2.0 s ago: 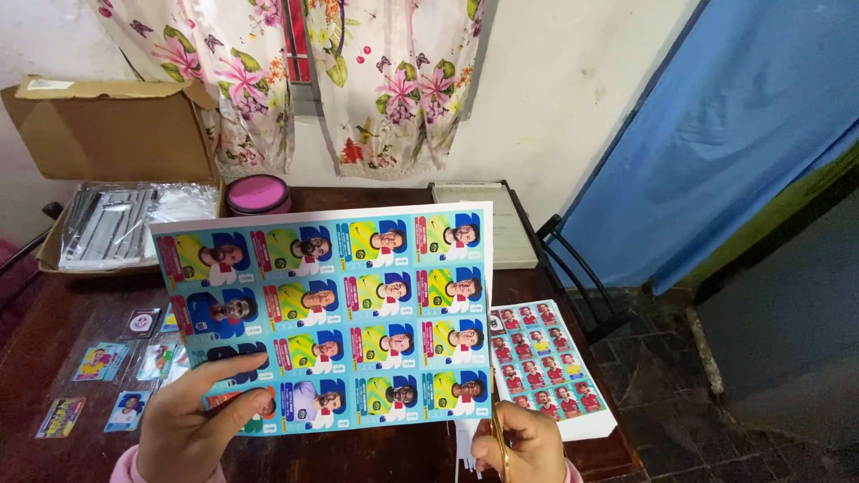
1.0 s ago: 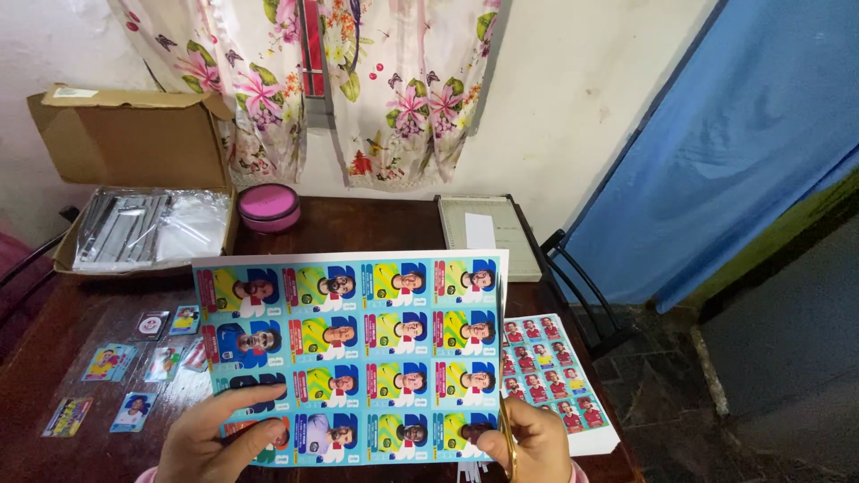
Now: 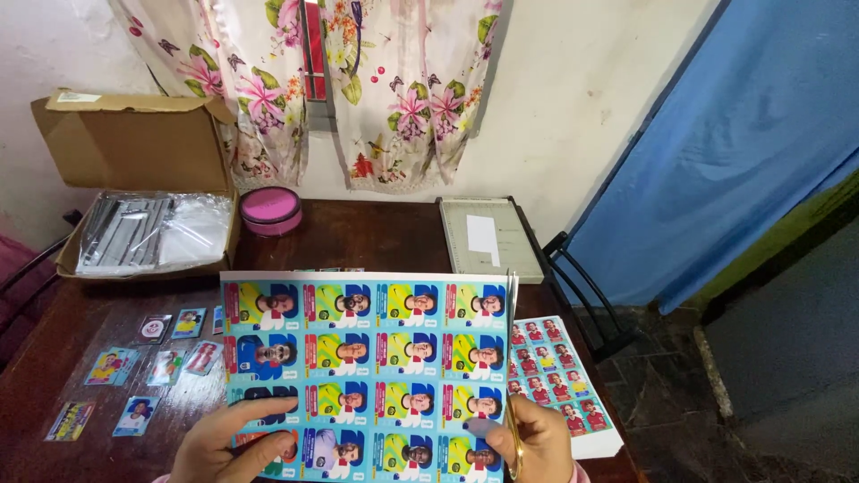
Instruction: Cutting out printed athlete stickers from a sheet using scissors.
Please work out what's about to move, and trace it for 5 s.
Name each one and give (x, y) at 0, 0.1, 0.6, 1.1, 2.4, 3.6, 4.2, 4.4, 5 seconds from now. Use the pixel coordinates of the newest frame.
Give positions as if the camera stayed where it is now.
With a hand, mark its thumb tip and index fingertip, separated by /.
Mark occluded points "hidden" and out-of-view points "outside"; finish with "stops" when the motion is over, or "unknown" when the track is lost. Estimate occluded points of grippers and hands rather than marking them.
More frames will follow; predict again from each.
turquoise sticker sheet of yellow-shirted players: (368, 378) (369, 377) (393, 382) (358, 375) (333, 264) (341, 254) stops
gold-handled scissors: (510, 405) (510, 405) (491, 406) (504, 389) (491, 391) (483, 411) stops
left hand: (284, 442)/(291, 406) (286, 440)/(293, 407) (336, 434)/(343, 405) (309, 421)/(313, 391) (285, 339)/(269, 295) (291, 346)/(268, 296) (293, 345)/(269, 295) (291, 344)/(266, 294) (286, 347)/(262, 299)
right hand: (486, 429)/(476, 413) (483, 425)/(475, 411) (470, 410)/(479, 423) (486, 389)/(494, 400) (486, 446)/(479, 430) (488, 466)/(471, 447) (489, 468)/(471, 445) (489, 469)/(471, 443) (488, 476)/(469, 450)

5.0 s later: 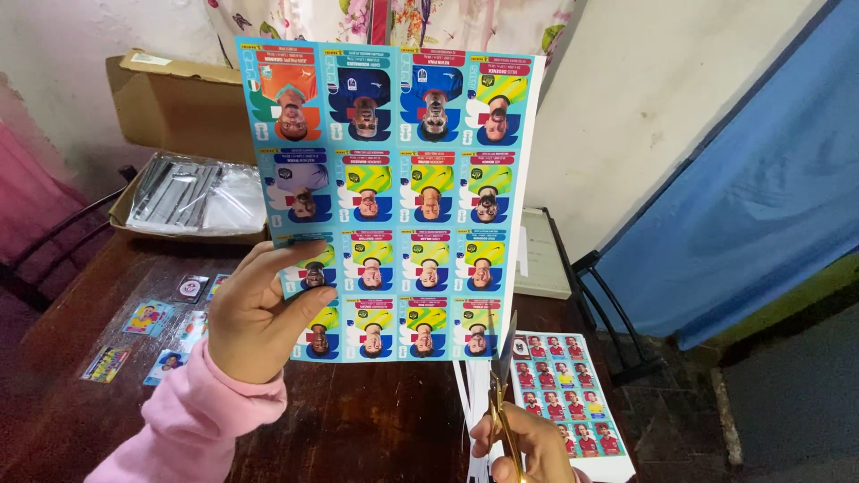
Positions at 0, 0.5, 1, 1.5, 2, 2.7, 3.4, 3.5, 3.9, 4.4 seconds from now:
turquoise sticker sheet of yellow-shirted players: (392, 215) (388, 218) (388, 218) (385, 223) (384, 225) (386, 230) (390, 273) (388, 275) (385, 277) (398, 320)
left hand: (328, 296)/(316, 246) (327, 299)/(315, 249) (328, 300)/(316, 250) (326, 302)/(315, 252) (327, 304)/(314, 253) (325, 306)/(314, 256) (328, 346)/(324, 295) (327, 348)/(323, 297) (324, 349)/(320, 298) (330, 381)/(332, 334)
right hand: (501, 457)/(480, 437) (500, 461)/(479, 440) (500, 464)/(480, 440) (495, 460)/(484, 450) (479, 458)/(488, 455) (507, 460)/(492, 464) (486, 446)/(477, 437) (482, 449)/(478, 441) (472, 446)/(479, 446) (486, 430)/(462, 395)

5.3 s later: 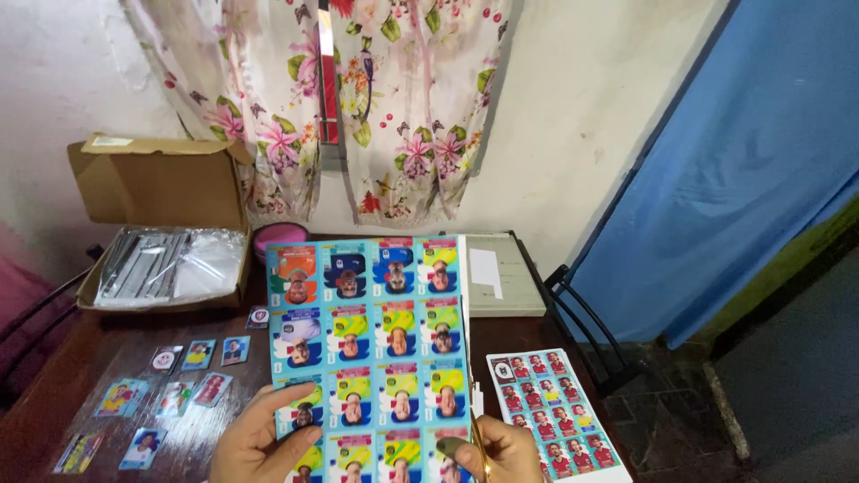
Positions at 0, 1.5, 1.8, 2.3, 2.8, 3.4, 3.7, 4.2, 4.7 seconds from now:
turquoise sticker sheet of yellow-shirted players: (372, 364) (382, 381) (406, 399) (389, 400) (331, 341) (318, 324) (314, 323) (310, 324) (324, 337)
gold-handled scissors: (474, 424) (483, 407) (494, 411) (485, 407) (455, 436) (456, 439) (456, 438) (452, 440) (456, 453)
left hand: (314, 434)/(311, 389) (329, 439)/(321, 403) (354, 458)/(351, 420) (352, 444)/(347, 412) (287, 413)/(276, 370) (273, 405)/(254, 364) (273, 405)/(254, 364) (269, 408)/(245, 366) (279, 415)/(263, 372)
right hand: (458, 445)/(452, 434) (461, 423)/(461, 425) (478, 423)/(474, 426) (472, 432)/(477, 446) (456, 476)/(458, 475) outside outside stops

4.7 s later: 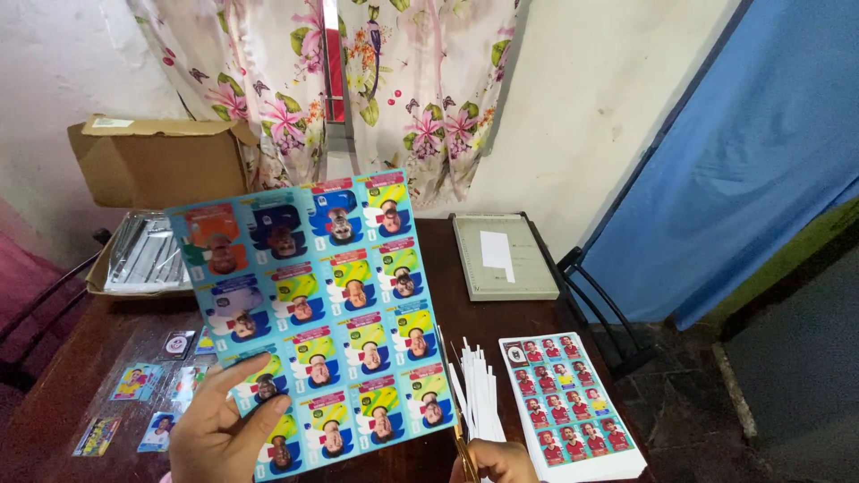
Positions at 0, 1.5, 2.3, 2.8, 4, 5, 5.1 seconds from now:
turquoise sticker sheet of yellow-shirted players: (326, 323) (342, 339) (350, 350) (368, 361) (364, 340) (380, 290) (394, 292)
gold-handled scissors: (460, 436) (463, 427) (469, 428) (479, 418) (537, 253) (545, 292) (562, 268)
left hand: (281, 402)/(264, 359) (293, 411)/(281, 373) (299, 419)/(291, 380) (314, 430)/(308, 390) (323, 405)/(312, 366) (300, 381)/(268, 354) (237, 367)/(210, 348)
right hand: (459, 482)/(467, 477) (451, 468)/(468, 474) (463, 471)/(460, 462) (472, 450)/(459, 442) (538, 258)/(524, 281) (492, 335)/(499, 309) (516, 315)/(521, 292)

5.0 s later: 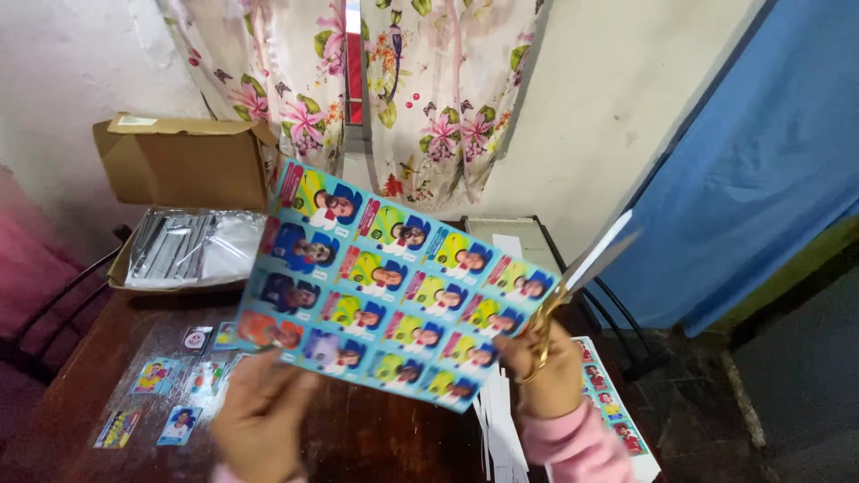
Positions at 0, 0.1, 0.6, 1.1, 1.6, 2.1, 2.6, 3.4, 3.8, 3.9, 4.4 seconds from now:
turquoise sticker sheet of yellow-shirted players: (389, 293) (404, 295) (415, 339) (339, 292) (364, 309) (355, 330) (351, 332) (354, 351) (351, 354) stops
gold-handled scissors: (556, 301) (573, 276) (453, 193) (529, 370) (485, 426) (482, 431) (479, 437) (474, 436) (473, 436) stops
left hand: (307, 380)/(277, 353) (246, 365)/(220, 345) (334, 391)/(338, 365) (300, 384)/(288, 349) (321, 403)/(312, 364) (312, 425)/(302, 377) (310, 429)/(298, 381) (303, 441)/(294, 396) stops
right hand: (501, 341)/(508, 315) (525, 323)/(531, 300) (477, 255)/(485, 246) (527, 423)/(516, 417) (495, 477)/(466, 462) (473, 473)/(463, 450) outside/(468, 468) (459, 482)/(460, 463) outside/(447, 458) outside/(446, 458) outside/(451, 468)

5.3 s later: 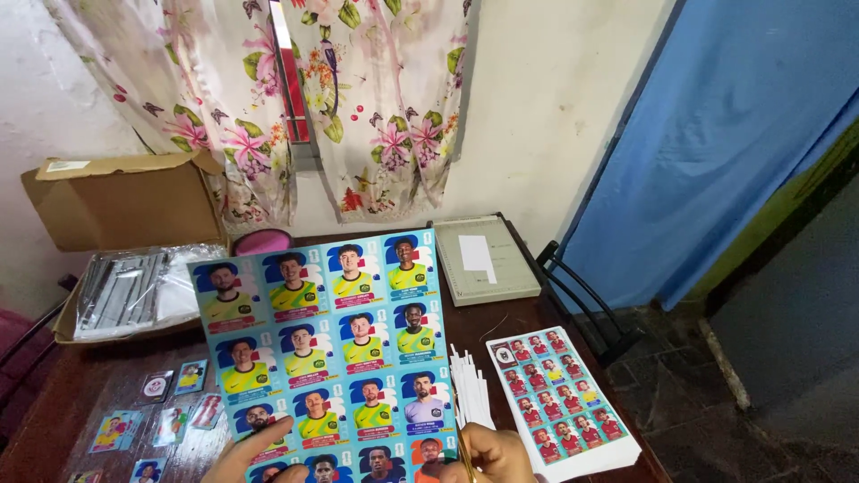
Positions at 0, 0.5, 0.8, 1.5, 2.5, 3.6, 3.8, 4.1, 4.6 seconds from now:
turquoise sticker sheet of yellow-shirted players: (333, 376) (317, 374) (303, 376) (304, 295) (337, 303) (350, 302) stops
gold-handled scissors: (459, 429) (509, 300) (528, 287) (466, 418) (457, 439) stops
left hand: (298, 465)/(285, 428) (285, 468)/(273, 430) (277, 474)/(256, 432) (304, 399)/(270, 359) (326, 411)/(297, 368) (334, 413)/(306, 368) stops
right hand: (448, 467)/(447, 460) (515, 298)/(502, 323) (530, 287)/(519, 314) (475, 476)/(473, 468) outside stops

